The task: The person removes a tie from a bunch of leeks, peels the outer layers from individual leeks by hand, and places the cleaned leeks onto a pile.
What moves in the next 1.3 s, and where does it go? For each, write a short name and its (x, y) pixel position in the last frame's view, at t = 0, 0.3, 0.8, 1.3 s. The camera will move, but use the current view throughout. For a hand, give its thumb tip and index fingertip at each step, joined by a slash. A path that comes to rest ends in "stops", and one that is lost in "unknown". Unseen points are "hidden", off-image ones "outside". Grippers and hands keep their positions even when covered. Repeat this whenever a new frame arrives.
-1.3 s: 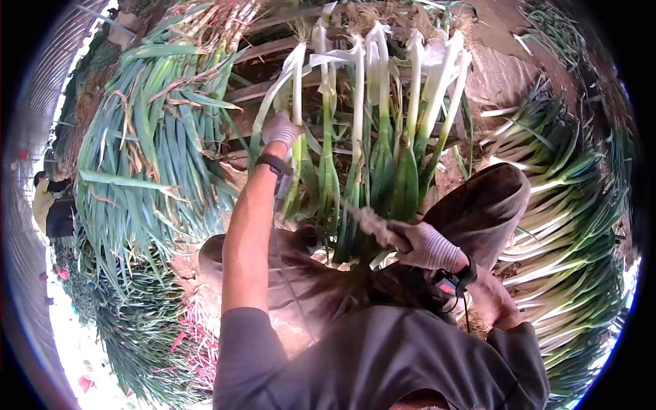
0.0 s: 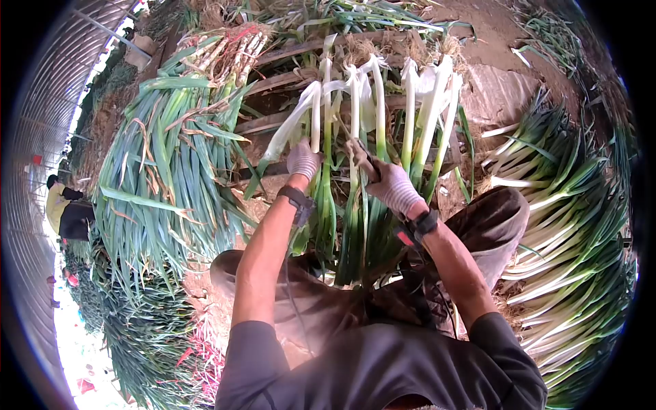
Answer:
leek with loose peeling outer layer: (314, 156) (320, 149) (308, 162) (303, 169)
dirty pointed hand tool: (364, 161) (384, 134) (388, 205) (391, 262)
left hand: (323, 156)/(311, 144) (330, 148)/(319, 137) (328, 148)/(315, 143) (321, 167)/(315, 161)
right hand: (371, 182)/(373, 167) (382, 160)/(388, 144) (399, 242)/(400, 205) (353, 151)/(364, 148)

